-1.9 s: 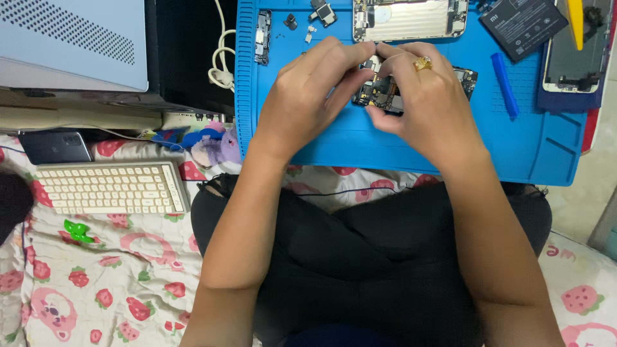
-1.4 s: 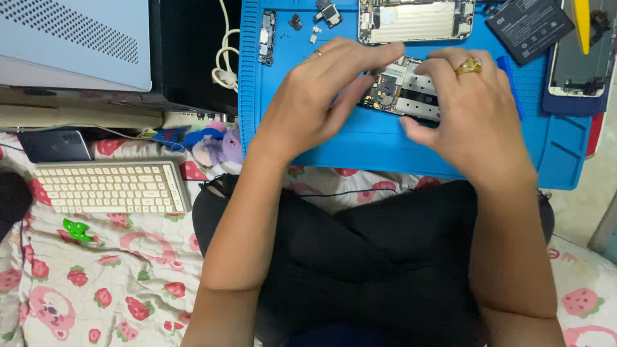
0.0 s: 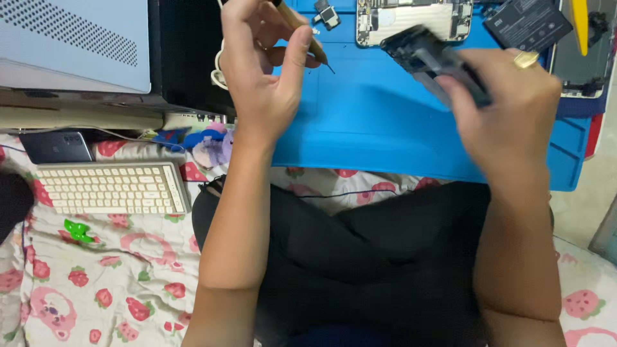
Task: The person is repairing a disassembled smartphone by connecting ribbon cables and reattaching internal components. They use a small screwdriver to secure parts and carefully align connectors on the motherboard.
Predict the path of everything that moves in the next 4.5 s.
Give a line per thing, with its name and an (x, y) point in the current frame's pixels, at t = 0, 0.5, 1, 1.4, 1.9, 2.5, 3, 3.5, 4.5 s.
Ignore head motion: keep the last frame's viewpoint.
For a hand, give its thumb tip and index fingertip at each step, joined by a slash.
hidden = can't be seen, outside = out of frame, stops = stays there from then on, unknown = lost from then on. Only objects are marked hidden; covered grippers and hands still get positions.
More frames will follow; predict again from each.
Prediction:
black opened smartphone chassis: (439, 67) (422, 105) (406, 121) (403, 129) (404, 130) (403, 130) (403, 130) (404, 131) (416, 90)
small brass-colored screwdriver: (304, 35) (334, 44) (330, 38) (350, 51) (357, 54) (365, 62) (366, 54) (319, 34) (287, 43)
left hand: (304, 30)/(280, 1) (341, 52)/(330, 14) (334, 46)/(316, 7) (358, 58)/(354, 22) (365, 65)/(363, 26) (363, 66)/(378, 31) (370, 71)/(374, 25) (330, 39)/(311, 31) (285, 17)/(282, 22)
right hand: (438, 77)/(450, 61) (420, 103)/(424, 59) (420, 103)/(430, 79) (375, 86)/(377, 85) (378, 72)/(378, 79) (387, 70)/(383, 85) (382, 69)/(379, 79) (374, 91)/(378, 90) (380, 101)/(368, 82)

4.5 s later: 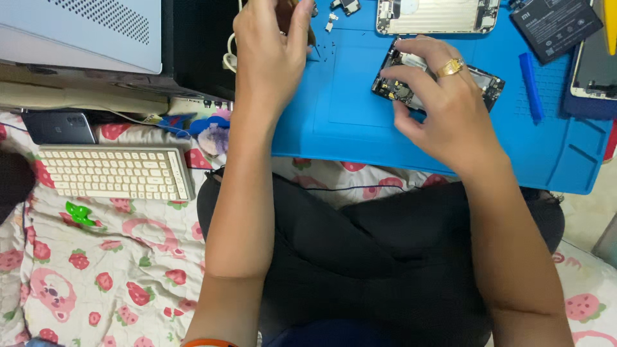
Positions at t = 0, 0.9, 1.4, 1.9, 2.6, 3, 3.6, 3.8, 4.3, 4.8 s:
small brass-colored screwdriver: (307, 29) (306, 23) (317, 22) (364, 35) (373, 36) (370, 40) (383, 48) (387, 53) (391, 58) (391, 60)
left hand: (307, 1)/(302, 6) (306, 0)/outside (311, 3)/outside (367, 31)/(364, 9) (385, 44)/(380, 27) (378, 53)/(377, 10) (389, 66)/(398, 20) (391, 69)/(405, 27) (392, 70)/(412, 33) (393, 73)/(412, 38)
right hand: (398, 94)/(387, 75) (387, 81)/(392, 60) (386, 77)/(394, 62) (382, 78)/(396, 76) (385, 77)/(397, 83) (379, 103)/(386, 69) (384, 98)/(387, 68) stops

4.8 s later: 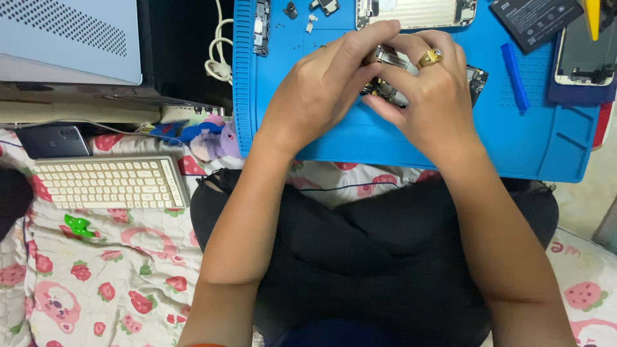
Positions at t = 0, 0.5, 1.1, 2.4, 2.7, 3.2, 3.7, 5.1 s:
black opened smartphone chassis: (422, 79) (424, 78) (425, 85) (425, 83) (424, 83) (424, 83) (425, 84) (489, 57)
small brass-colored screwdriver: (372, 57) hidden hidden hidden hidden hidden hidden (242, 26)
black and silver speaker module: (261, 28) (261, 28) (261, 28) (261, 28) (261, 28) (261, 28) (261, 28) (262, 11)
left hand: (376, 70)/(390, 33) (378, 68)/(397, 40) (382, 57)/(390, 39) (390, 64)/(391, 49) (381, 57)/(387, 46) (388, 69)/(396, 49) (377, 63)/(389, 46) (260, 23)/(251, 15)
right hand: (371, 93)/(372, 65) (372, 93)/(381, 70) (368, 85)/(378, 55) (369, 85)/(370, 58) (367, 84)/(374, 57) (371, 89)/(374, 57) (366, 84)/(372, 60) (494, 38)/(534, 6)

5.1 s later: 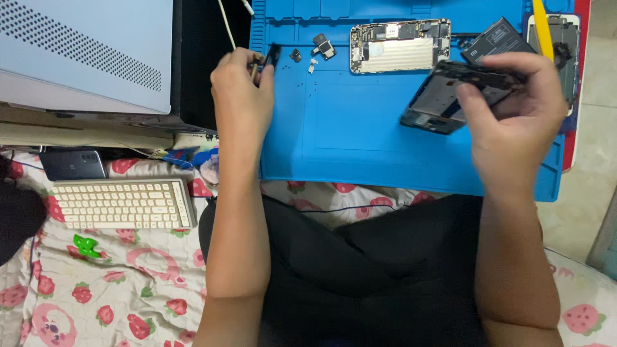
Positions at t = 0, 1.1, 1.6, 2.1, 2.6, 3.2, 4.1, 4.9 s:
black opened smartphone chassis: (458, 96) (404, 140) (398, 127) (392, 132) (392, 137) (401, 136) (397, 109) (402, 125)
small brass-colored screwdriver: (255, 69) (357, 121) (343, 112) (361, 123) (358, 123) (342, 120) (323, 104) (263, 67)
black and silver speaker module: (272, 58) (391, 101) (385, 94) (400, 100) (401, 108) (403, 123) (386, 77) (357, 116)
left hand: (270, 67)/(262, 61) (376, 105)/(378, 88) (371, 106)/(368, 88) (381, 107)/(384, 93) (389, 120)/(388, 95) (381, 123)/(386, 112) (362, 91)/(361, 95) (240, 47)/(276, 61)
right hand: (461, 81)/(487, 59) (405, 105)/(402, 106) (416, 104)/(417, 75) (398, 114)/(400, 79) (415, 109)/(402, 94) (419, 126)/(408, 112) (363, 130)/(416, 74) (389, 152)/(366, 107)

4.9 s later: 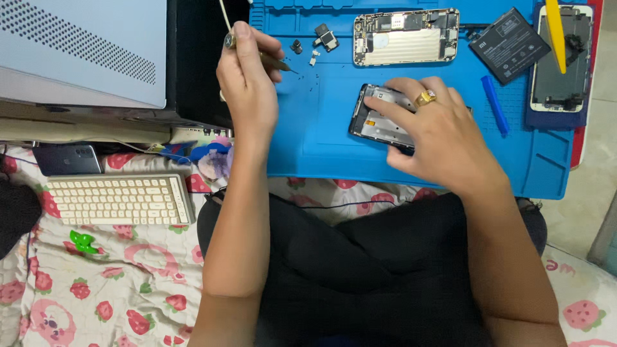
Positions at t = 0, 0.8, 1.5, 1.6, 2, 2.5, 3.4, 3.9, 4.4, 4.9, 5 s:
small brass-colored screwdriver: (262, 58) (305, 50) (349, 69) (349, 68) (351, 69) (355, 73) (346, 67) (360, 70) (365, 74) (371, 77) (370, 77)
black and silver speaker module: (360, 110) (356, 114) (357, 119) (356, 118) (356, 120) (357, 123) hidden hidden hidden hidden hidden
left hand: (238, 36)/(275, 51) (314, 44)/(313, 44) (355, 66)/(346, 56) (355, 67)/(347, 55) (357, 69)/(350, 55) (364, 75)/(361, 61) (360, 83)/(347, 45) (368, 85)/(361, 46) (373, 87)/(372, 51) (377, 82)/(382, 59) (377, 77)/(383, 61)
right hand: (392, 147)/(369, 101) (389, 145)/(364, 102) (376, 100)/(385, 96) (379, 97)/(387, 98) (381, 95)/(387, 100) (380, 96)/(388, 100) (370, 128)/(357, 108) stops

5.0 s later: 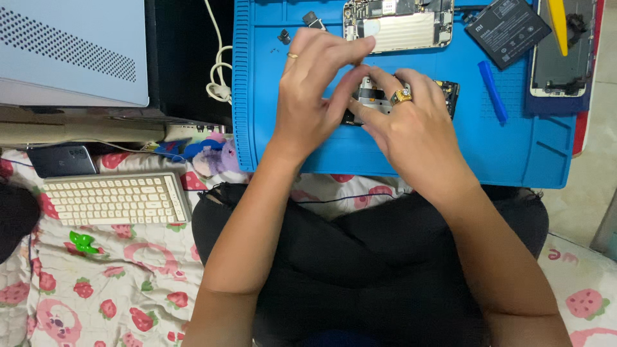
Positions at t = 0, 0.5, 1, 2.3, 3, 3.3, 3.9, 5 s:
small brass-colored screwdriver: (359, 64) (365, 61) (365, 59) (272, 30) (278, 28) (311, 38) (338, 53) (337, 53)
left hand: (366, 64)/(371, 45) (360, 63)/(379, 39) (361, 65)/(378, 38) (269, 24)/(260, 10) (279, 26)/(264, 6) (309, 43)/(280, 4) (334, 56)/(312, 10) (333, 57)/(311, 11)
right hand: (367, 117)/(347, 100) (367, 119)/(352, 104) (369, 119)/(355, 104) (369, 122)/(361, 90) (366, 122)/(363, 89) (364, 93)/(370, 74) (371, 87)/(375, 90) (370, 87)/(376, 92)

